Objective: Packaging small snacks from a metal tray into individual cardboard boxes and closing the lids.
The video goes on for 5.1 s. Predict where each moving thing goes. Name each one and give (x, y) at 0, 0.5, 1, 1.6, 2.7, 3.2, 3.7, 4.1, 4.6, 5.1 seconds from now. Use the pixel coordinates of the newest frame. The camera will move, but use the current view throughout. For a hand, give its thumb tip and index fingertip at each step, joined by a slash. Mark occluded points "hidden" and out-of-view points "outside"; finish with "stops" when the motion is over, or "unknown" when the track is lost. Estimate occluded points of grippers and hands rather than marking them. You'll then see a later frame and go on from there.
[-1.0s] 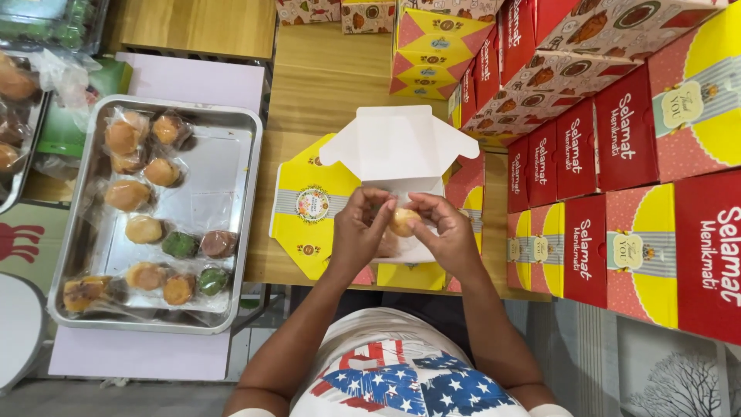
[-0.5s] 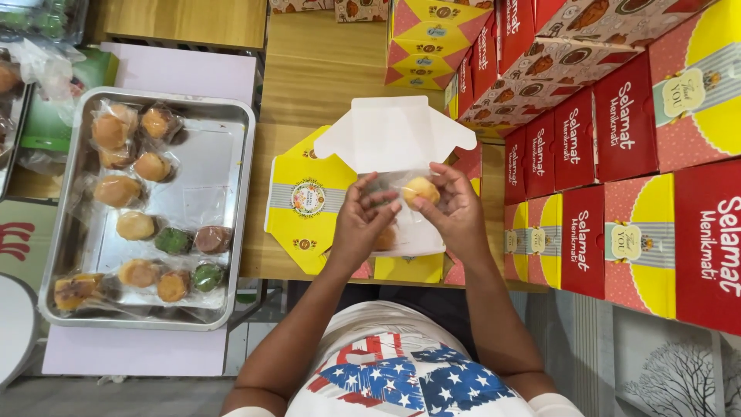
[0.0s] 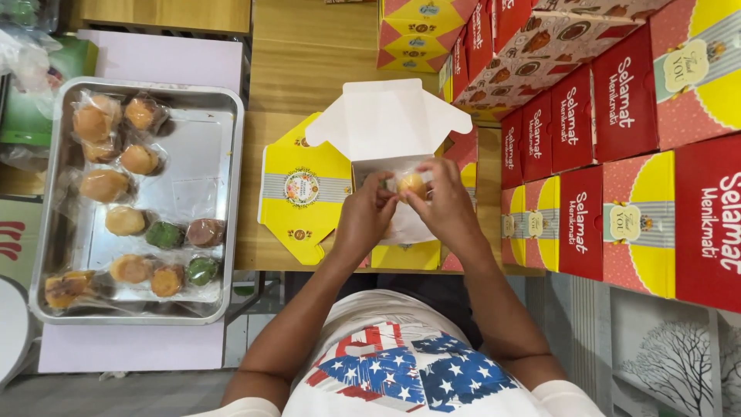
pale yellow wrapped snack: (411, 184) (412, 193) (413, 201) (410, 196) (410, 196) (410, 196) hidden hidden hidden hidden
yellow cardboard box with white interior: (391, 164) (391, 164) (391, 164) (391, 164) (395, 188) stops
left hand: (397, 201)/(393, 176) (396, 200)/(399, 199) (397, 198)/(395, 199) (318, 141)/(288, 134) (348, 215)/(343, 163) (340, 195)/(336, 156) (347, 202)/(343, 160) (349, 206)/(342, 163) (351, 214)/(340, 165) (350, 223)/(339, 169)
right hand: (406, 196)/(419, 168) (409, 200)/(408, 193) (417, 186)/(408, 179) (478, 121)/(467, 123) (415, 212)/(433, 161) (434, 180)/(433, 150) (432, 184)/(428, 151) (422, 192)/(426, 154) (412, 205)/(428, 157) (409, 222)/(428, 166)

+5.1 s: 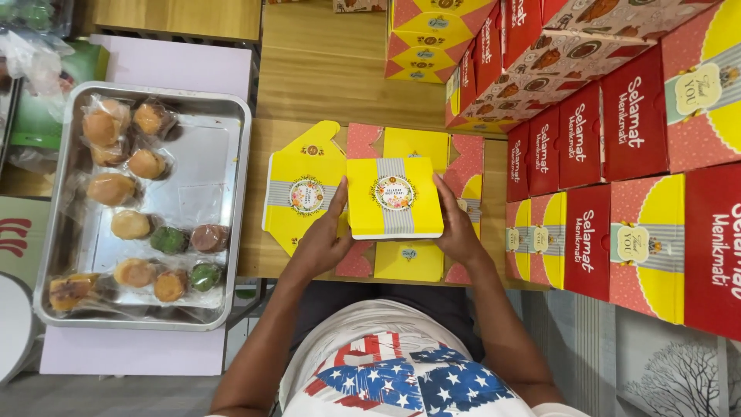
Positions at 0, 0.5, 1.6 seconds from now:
left hand: (354, 232)/(345, 178) (349, 224)/(365, 198) (355, 240)/(356, 229)
right hand: (413, 232)/(434, 176) (426, 225)/(427, 190) (429, 240)/(429, 228)

